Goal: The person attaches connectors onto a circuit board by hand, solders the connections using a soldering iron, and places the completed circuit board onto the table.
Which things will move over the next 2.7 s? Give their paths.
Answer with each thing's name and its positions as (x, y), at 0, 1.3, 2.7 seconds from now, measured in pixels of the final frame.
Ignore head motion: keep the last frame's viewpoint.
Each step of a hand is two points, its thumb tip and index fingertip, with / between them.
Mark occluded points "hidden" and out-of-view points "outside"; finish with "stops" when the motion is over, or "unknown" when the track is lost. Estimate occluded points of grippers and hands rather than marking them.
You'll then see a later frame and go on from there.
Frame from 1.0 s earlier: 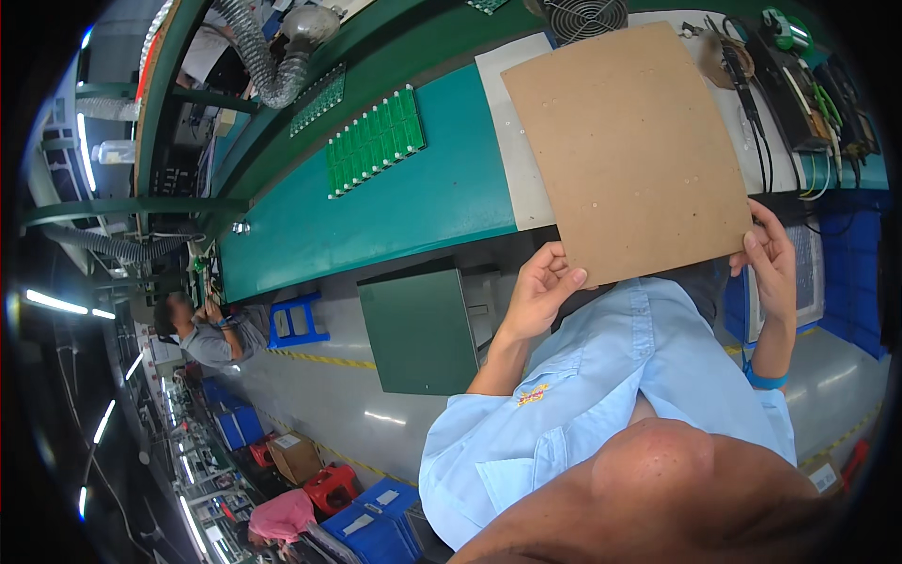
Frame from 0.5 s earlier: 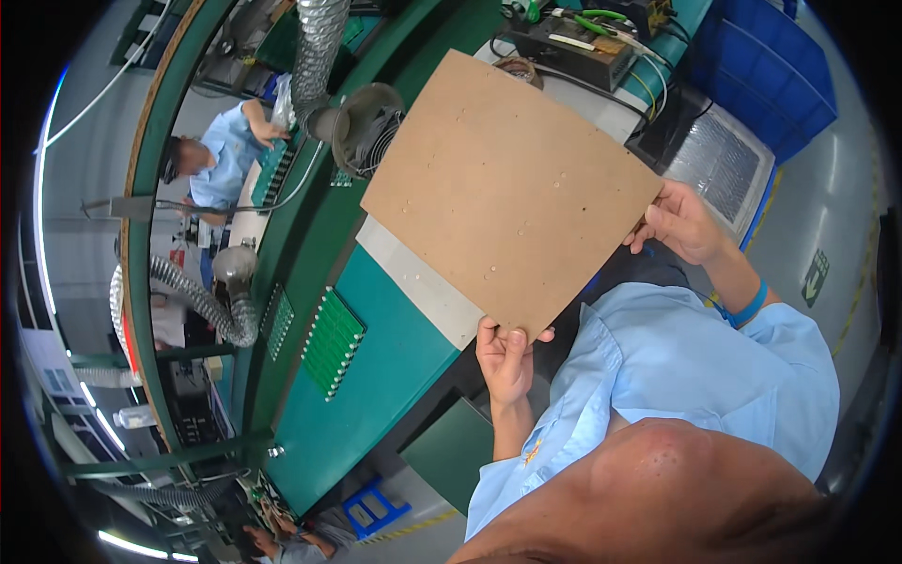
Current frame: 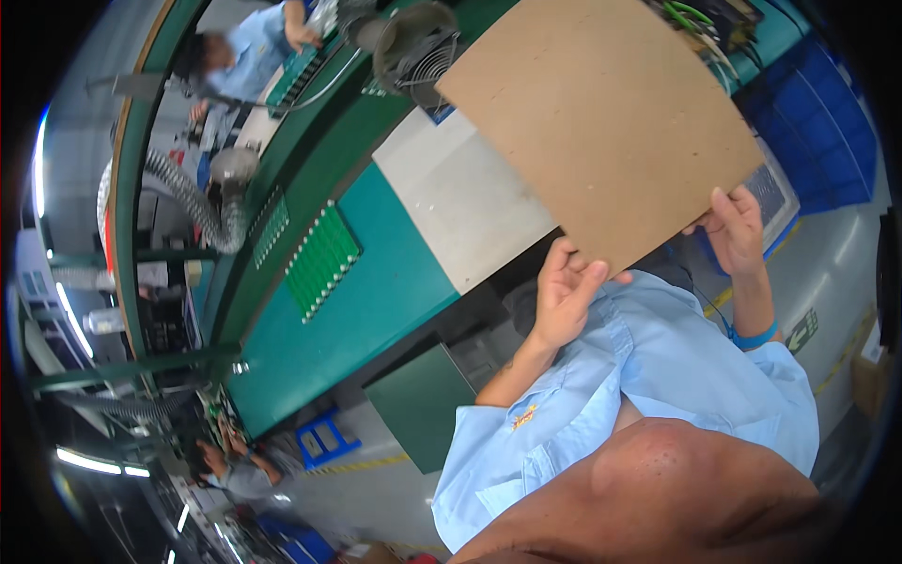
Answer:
brown cardboard sheet: (603, 124) (525, 180) (461, 196)
left hand: (592, 268)/(588, 237) (513, 264)/(542, 258) (319, 174)/(301, 175)
right hand: (715, 195)/(698, 182) (646, 305)/(688, 305) (351, 243)/(344, 210)

